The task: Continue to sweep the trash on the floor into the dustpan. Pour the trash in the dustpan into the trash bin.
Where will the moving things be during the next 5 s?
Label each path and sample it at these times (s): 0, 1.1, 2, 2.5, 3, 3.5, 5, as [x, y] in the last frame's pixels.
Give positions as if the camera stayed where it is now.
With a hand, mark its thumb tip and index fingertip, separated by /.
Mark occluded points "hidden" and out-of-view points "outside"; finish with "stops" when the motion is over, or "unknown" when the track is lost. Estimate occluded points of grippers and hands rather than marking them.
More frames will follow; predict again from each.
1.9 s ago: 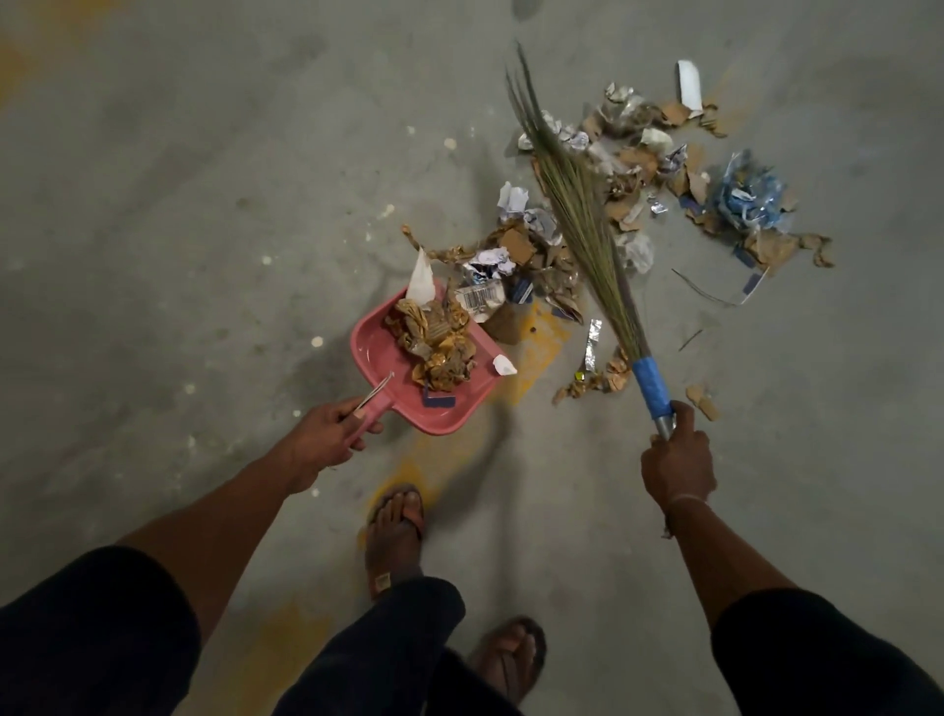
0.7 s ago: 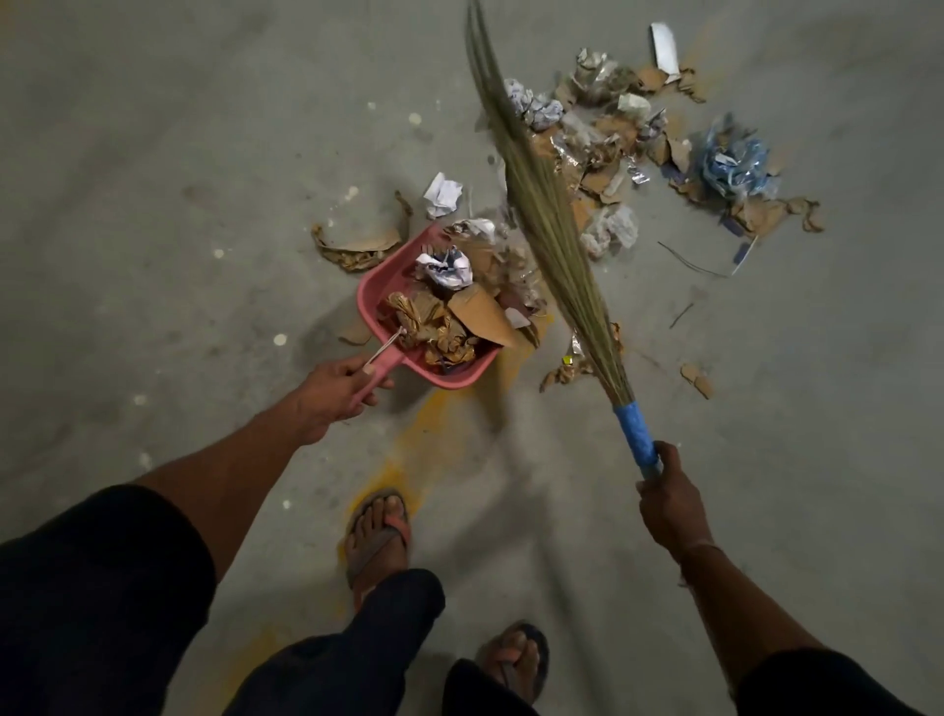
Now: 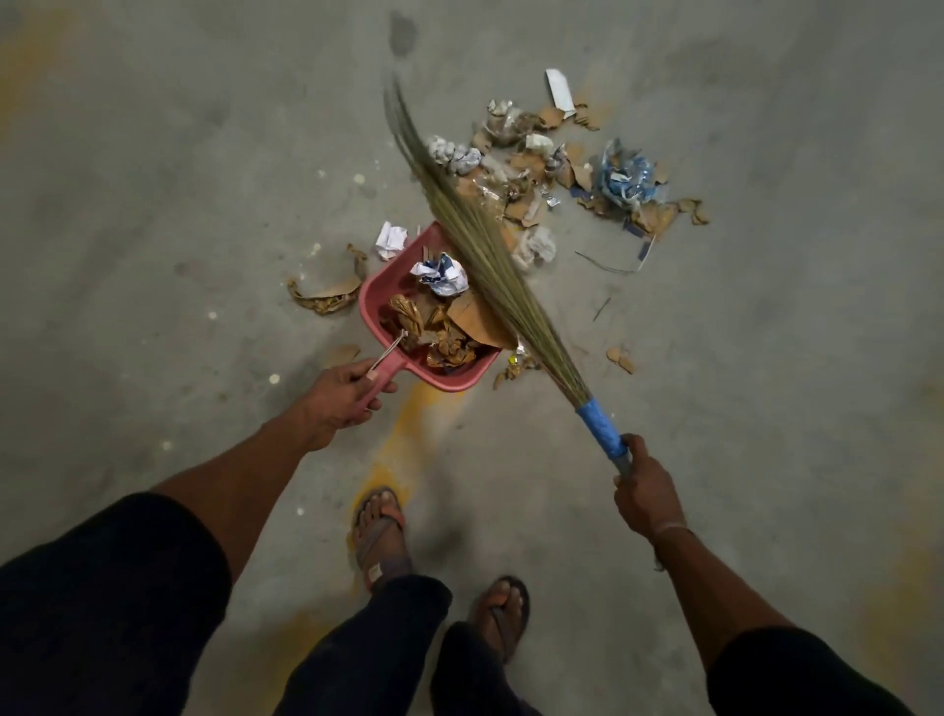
pink plastic dustpan: [434, 314] [865, 367] outside outside outside outside outside
grass broom with blue handle: [558, 362] outside outside outside outside outside outside
left hand: [380, 373]/[386, 363] [775, 408]/[790, 408] outside outside outside outside outside
right hand: [622, 482]/[620, 442] [937, 639]/outside outside outside outside outside outside

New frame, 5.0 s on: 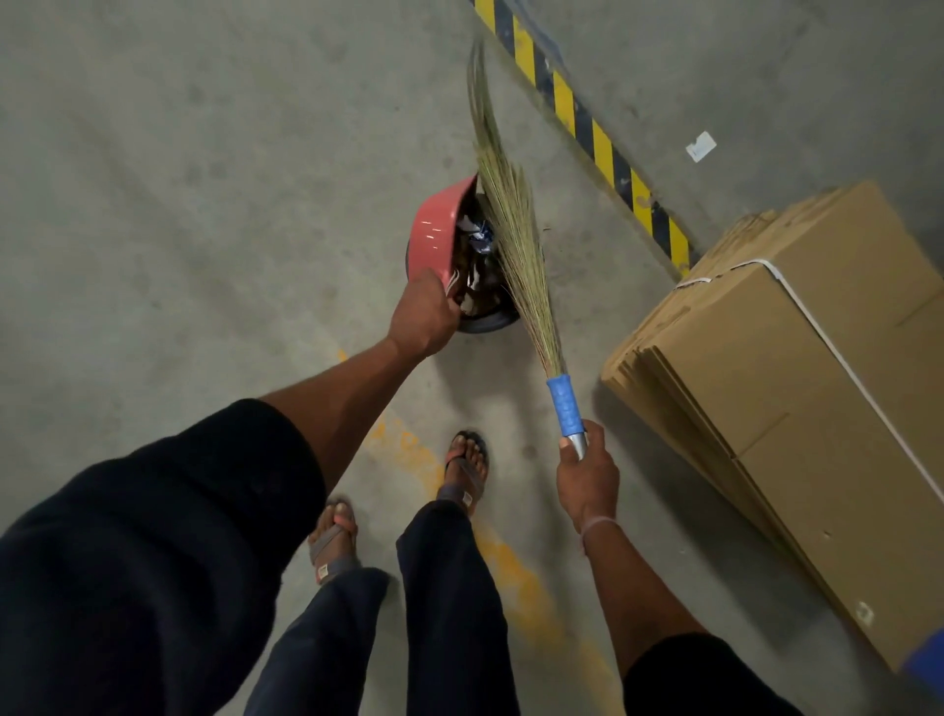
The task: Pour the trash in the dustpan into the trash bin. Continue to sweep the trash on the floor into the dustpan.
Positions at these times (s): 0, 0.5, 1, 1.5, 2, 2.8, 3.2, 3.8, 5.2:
pink plastic dustpan: [440, 236] [413, 244] [359, 271] [188, 416] [31, 654] outside outside outside outside
grass broom with blue handle: [549, 347] [540, 354] [506, 368] [355, 451] [194, 564] outside outside outside outside
left hand: [449, 300]/[433, 292] [429, 309]/[416, 297] [358, 329]/[362, 356] [176, 481]/[189, 486] outside/[87, 713] outside outside outside outside
right hand: [565, 443]/[576, 425] [556, 453]/[568, 436] [529, 477]/[542, 452] [419, 575]/[430, 545] [306, 645]/[315, 603] outside outside outside outside

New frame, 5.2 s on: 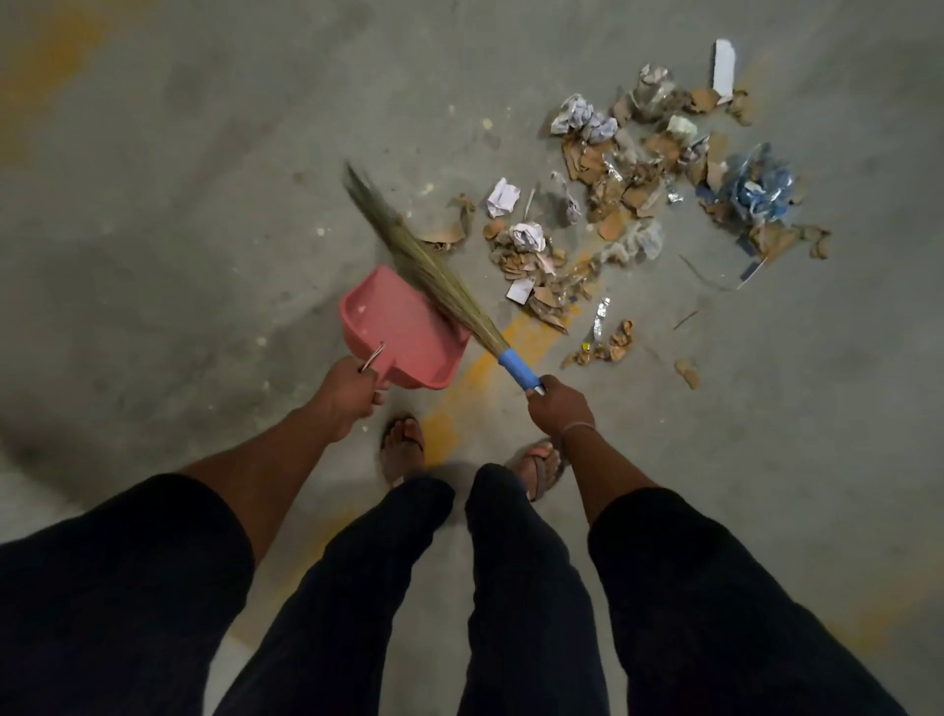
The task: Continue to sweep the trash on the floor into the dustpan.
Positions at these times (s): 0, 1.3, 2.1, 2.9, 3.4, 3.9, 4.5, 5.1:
pink plastic dustpan: [403, 332] [398, 364] [483, 348] [542, 306] [553, 284] [547, 297] [553, 340] [530, 358]
grass broom with blue handle: [487, 334] [509, 390] [624, 378] [667, 353] [624, 371] [624, 398] [606, 434] [659, 486]
pile of paper and cardboard scraps: [627, 185] [627, 185] [627, 185] [653, 190] [642, 172] [642, 180] [635, 213] [639, 238]
left hand: [386, 358]/[387, 374] [388, 373]/[387, 380] [469, 359]/[463, 378] [515, 311]/[508, 324] [525, 289]/[520, 298] [502, 312]/[507, 310] [503, 351]/[507, 350] [479, 358]/[483, 363]
right hand: [532, 393]/[537, 389] [558, 449]/[557, 438] [627, 468]/[636, 457] [653, 427]/[665, 411] [639, 452]/[648, 427] [627, 493]/[641, 468] [597, 529]/[613, 502] [622, 541]/[639, 529]

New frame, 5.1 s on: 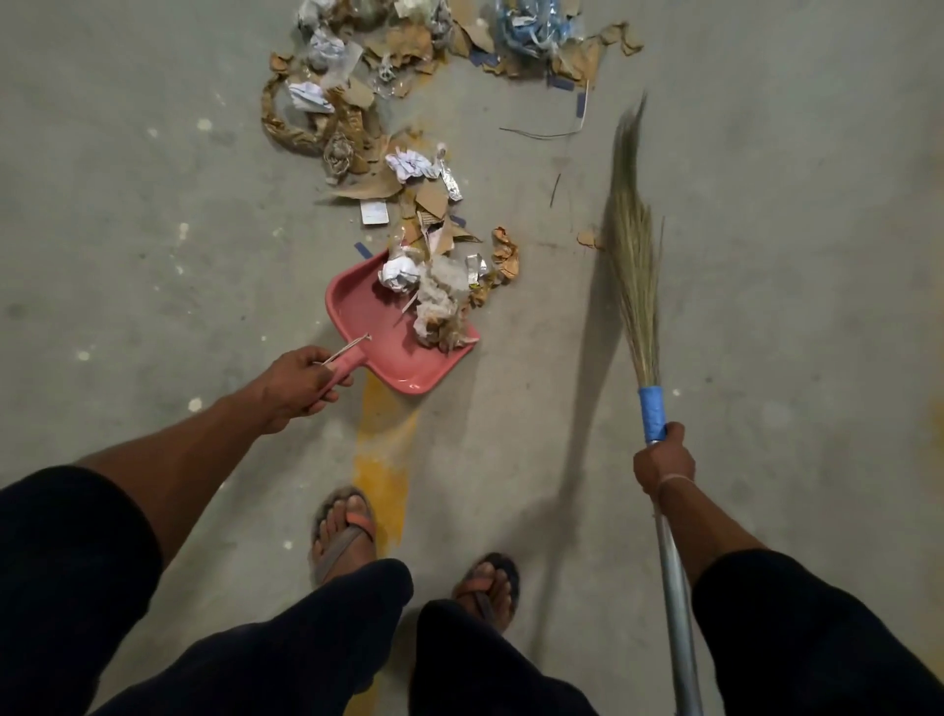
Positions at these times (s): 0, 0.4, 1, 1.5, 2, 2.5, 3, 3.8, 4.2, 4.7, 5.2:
pink plastic dustpan: [395, 325] [396, 324] [363, 293] [290, 289] [301, 272] [315, 273] [300, 243] [521, 82] outside outside outside
grass broom with blue handle: [647, 369] [558, 373] [530, 357] [513, 279] [467, 319] [498, 315] [512, 298] [794, 216] outside outside outside
pile of paper and cardboard scraps: [398, 89] [389, 87] [365, 72] [345, 73] [329, 58] [385, 83] stops
left hand: [333, 365]/[342, 368] [335, 361]/[345, 367] [318, 363]/[324, 349] [246, 366]/[254, 356] [259, 316]/[267, 319] [263, 343]/[270, 330] [236, 332]/[238, 321] [388, 211]/[406, 192] [745, 76]/[755, 61] outside outside
right hand: [653, 461]/[663, 433] [595, 468]/[594, 435] [588, 464]/[583, 425] [557, 369]/[561, 342] [535, 390]/[528, 358] [554, 413]/[551, 380] [567, 412]/[566, 375] [821, 349]/[802, 335] outside outside outside

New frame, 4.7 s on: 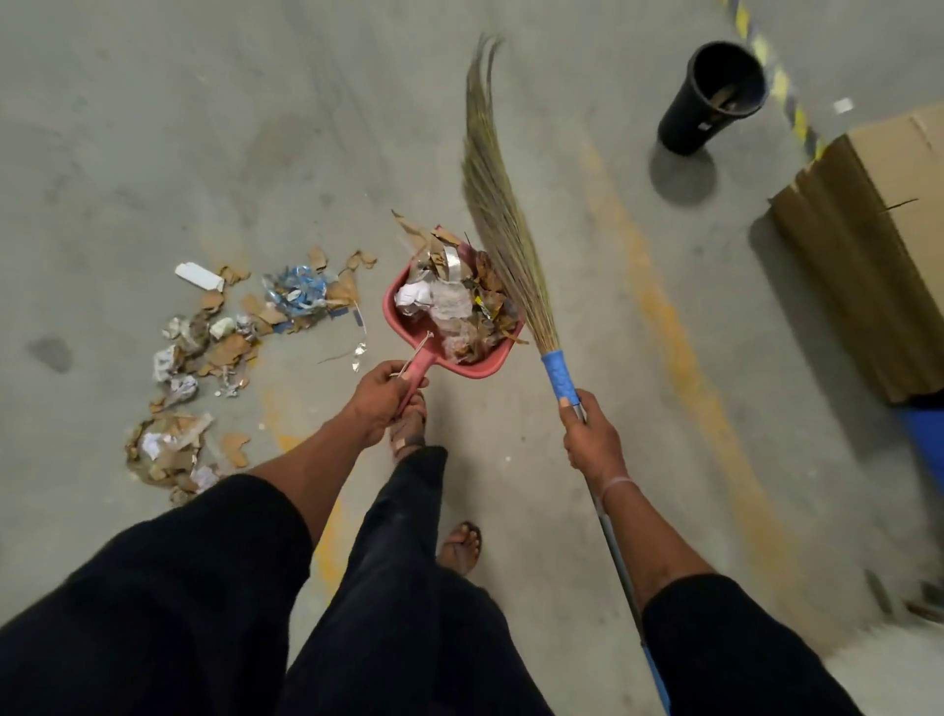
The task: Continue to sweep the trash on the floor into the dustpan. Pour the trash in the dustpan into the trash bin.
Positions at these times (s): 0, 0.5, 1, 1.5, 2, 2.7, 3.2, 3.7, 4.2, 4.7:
pink plastic dustpan: [450, 314] [515, 185] [628, 97] [719, 21] [751, 1] [756, 13] [761, 10] outside outside outside
grass broom with blue handle: [549, 343] [610, 220] [718, 140] [807, 49] [832, 29] [805, 74] [795, 100] [803, 106] [811, 94] [812, 40]
left hand: [409, 380]/[415, 374] [461, 232]/[466, 230] [573, 130]/[576, 131] [666, 52]/[671, 53] [709, 25]/[710, 27] [751, 30]/[734, 42] [770, 20]/[745, 39] [768, 23]/[752, 22] [772, 9]/[755, 18] [729, 11]/[727, 25]
right hand: [563, 400]/[563, 395] [612, 270]/[613, 274] [719, 184]/[712, 193] [807, 84]/[797, 98] [837, 59]/[827, 72] [823, 100]/[815, 111] [809, 132]/[812, 135] [812, 141]/[819, 141] [821, 131]/[827, 132] [836, 72]/[831, 80]

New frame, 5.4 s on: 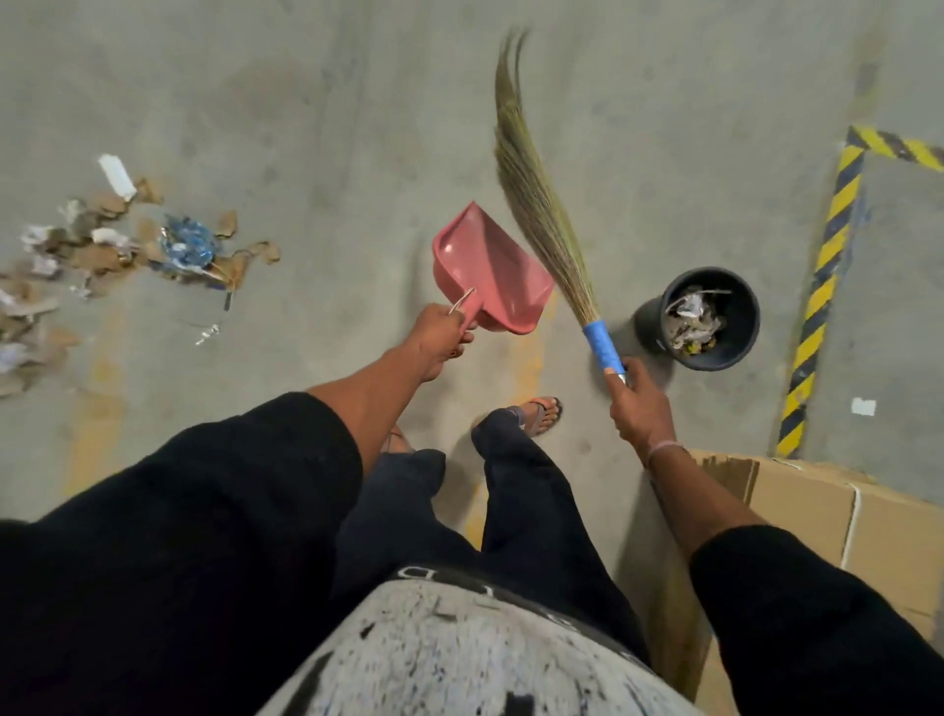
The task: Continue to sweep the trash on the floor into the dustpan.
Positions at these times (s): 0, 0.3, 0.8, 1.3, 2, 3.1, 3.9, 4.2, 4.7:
pink plastic dustpan: [488, 272] [337, 293] [114, 341] [23, 314] outside [13, 344] [19, 338] [2, 353] outside
grass broom with blue handle: [586, 307] [458, 302] [254, 295] [168, 239] [171, 261] [135, 328] [140, 240] [109, 267] [83, 320]
pile of paper and cardboard scraps: [103, 254] [103, 254] [103, 254] [103, 254] [103, 254] outside outside outside outside
left hand: [465, 313]/[472, 324] [334, 324]/[349, 349] [126, 384]/[149, 396] [35, 353]/[60, 360] outside [2, 377]/[20, 381] outside/[4, 383] outside outside
right hand: [607, 369]/[611, 370] [493, 361]/[502, 355] [300, 332]/[315, 320] [215, 270]/[226, 256] [188, 312]/[207, 281] [176, 369]/[169, 337] [166, 276]/[168, 247] [150, 296]/[145, 271] [132, 364]/[110, 325]

